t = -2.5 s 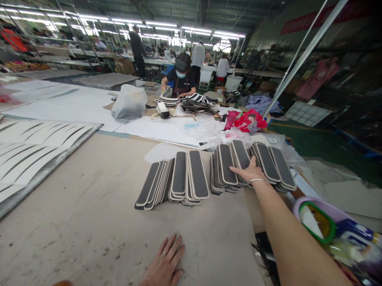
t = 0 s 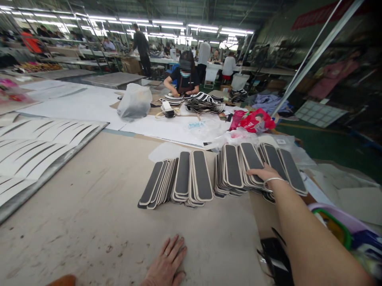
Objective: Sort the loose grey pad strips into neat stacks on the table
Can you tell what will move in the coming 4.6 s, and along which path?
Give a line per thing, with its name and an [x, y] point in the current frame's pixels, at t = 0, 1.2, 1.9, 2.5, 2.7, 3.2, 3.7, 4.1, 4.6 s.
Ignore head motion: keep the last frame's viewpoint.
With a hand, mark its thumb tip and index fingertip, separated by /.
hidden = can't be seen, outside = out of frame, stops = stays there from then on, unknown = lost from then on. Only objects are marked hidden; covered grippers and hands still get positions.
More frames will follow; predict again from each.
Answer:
small stack of grey pad strips: hidden outside [233, 284] outside outside outside outside outside outside
left hand: [178, 276]/[188, 250] [181, 278]/[187, 253] outside outside [168, 279]/outside outside [146, 285]/outside [149, 284]/outside [152, 281]/outside

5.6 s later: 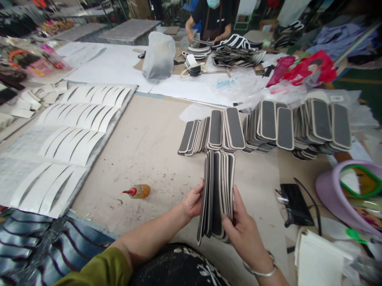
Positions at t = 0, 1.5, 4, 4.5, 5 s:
small stack of grey pad strips: [217, 195] [228, 191] [223, 178] stops
thick stack of grey pad strips: [285, 128] [285, 128] [287, 124] [289, 128] [310, 166]
left hand: [203, 181]/[218, 189] [231, 187]/[232, 189] unknown
right hand: [224, 215]/[232, 188] [237, 214]/[241, 192] [282, 127]/[278, 131] [286, 129]/[281, 133] [312, 164]/[302, 170]

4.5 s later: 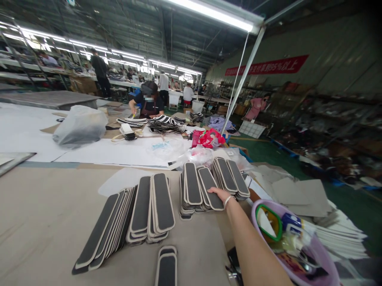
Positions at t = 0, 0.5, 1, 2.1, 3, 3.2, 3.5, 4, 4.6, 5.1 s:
thick stack of grey pad strips: [209, 188] [231, 247] outside hidden hidden hidden hidden hidden hidden hidden
right hand: [208, 190]/[207, 193] [232, 238]/[229, 247] unknown

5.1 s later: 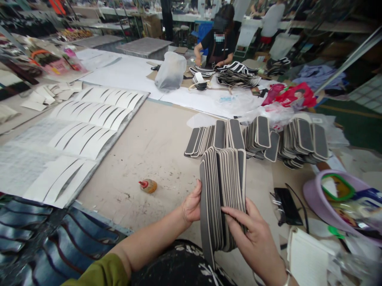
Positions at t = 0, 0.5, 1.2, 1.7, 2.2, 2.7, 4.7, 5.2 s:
thick stack of grey pad strips: [223, 199] [222, 199] [222, 198] [221, 201] [227, 189] [228, 190] hidden hidden
thin stack of grey pad strips: [272, 147] [272, 147] [272, 147] [272, 147] [272, 147] [272, 147] [268, 145] [266, 167]
left hand: [200, 181]/[222, 190] [199, 181]/[222, 190] [204, 183]/[226, 192] [209, 184]/[224, 193] [222, 177]/[231, 185] [222, 177]/[231, 183] unknown
right hand: [230, 218]/[222, 210] [216, 225]/[222, 210] [228, 221]/[234, 191] [225, 211]/[239, 195] [234, 200]/[239, 183] [240, 202]/[241, 189] [271, 145]/[270, 146] unknown

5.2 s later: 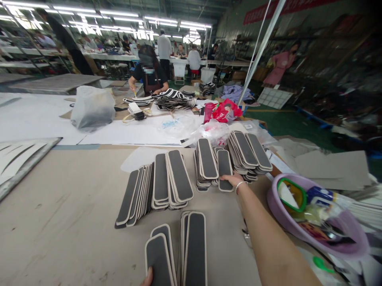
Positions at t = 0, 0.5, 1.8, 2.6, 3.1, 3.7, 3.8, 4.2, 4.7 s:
thick stack of grey pad strips: hidden [166, 279] outside outside hidden hidden hidden hidden outside
thin stack of grey pad strips: [226, 199] [237, 249] [222, 268] outside outside hidden hidden hidden outside

